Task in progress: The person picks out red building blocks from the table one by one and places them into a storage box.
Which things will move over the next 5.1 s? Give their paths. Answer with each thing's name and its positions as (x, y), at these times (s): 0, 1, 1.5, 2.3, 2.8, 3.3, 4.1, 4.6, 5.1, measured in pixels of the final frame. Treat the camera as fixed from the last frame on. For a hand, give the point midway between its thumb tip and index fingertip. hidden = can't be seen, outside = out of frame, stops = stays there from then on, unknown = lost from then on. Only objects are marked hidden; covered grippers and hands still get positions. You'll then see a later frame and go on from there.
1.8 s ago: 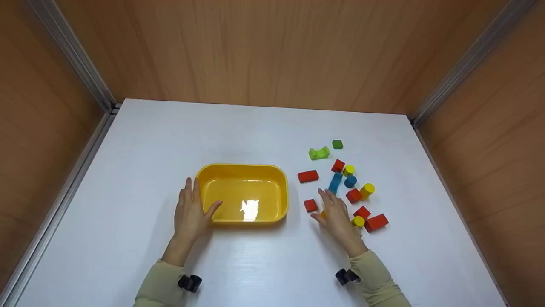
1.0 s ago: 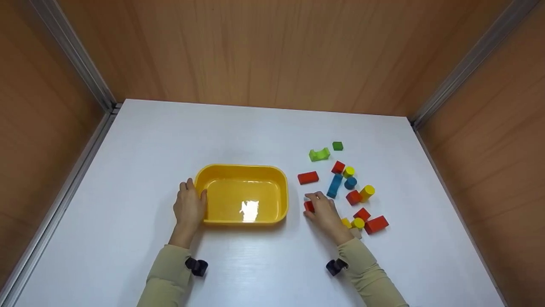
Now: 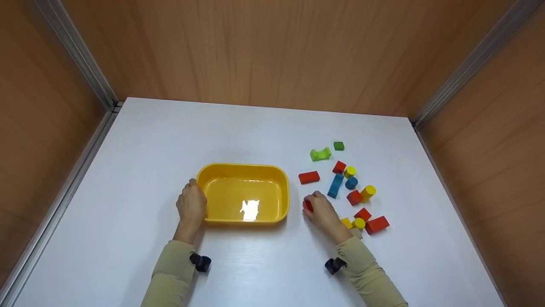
small red cube: (308, 206) (288, 201) (269, 202) (260, 207) stops
right hand: (299, 206) (278, 203) (261, 205) (254, 212) (254, 212) (253, 211) (263, 195) (283, 176) (298, 167)

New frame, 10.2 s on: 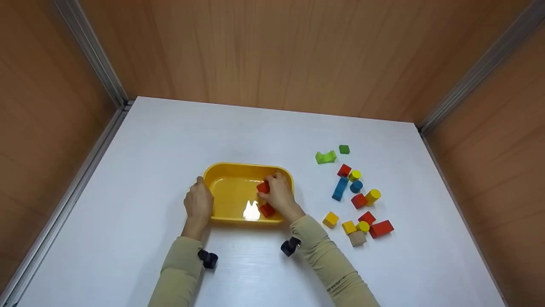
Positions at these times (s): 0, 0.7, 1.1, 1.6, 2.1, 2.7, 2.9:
right hand: (257, 188) (257, 194) (256, 194) (256, 193) (262, 185) (277, 180) (284, 180)

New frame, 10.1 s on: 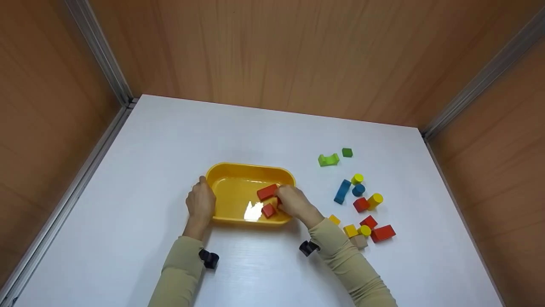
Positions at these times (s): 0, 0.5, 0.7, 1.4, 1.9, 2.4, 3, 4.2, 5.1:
right hand: (274, 203) (275, 204) (275, 204) (273, 202) (288, 201) (318, 206) (354, 209) (378, 228) (382, 235)

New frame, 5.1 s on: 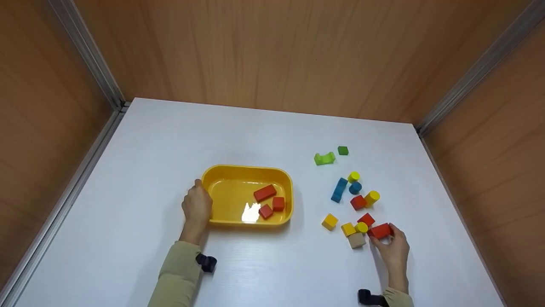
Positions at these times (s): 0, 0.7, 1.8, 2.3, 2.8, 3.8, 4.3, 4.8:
thick red rectangular block: (381, 231) (380, 223) (327, 203) (295, 195) (269, 192) (243, 203) stops
right hand: (379, 232) (377, 224) (325, 203) (292, 194) (264, 192) (239, 204) stops

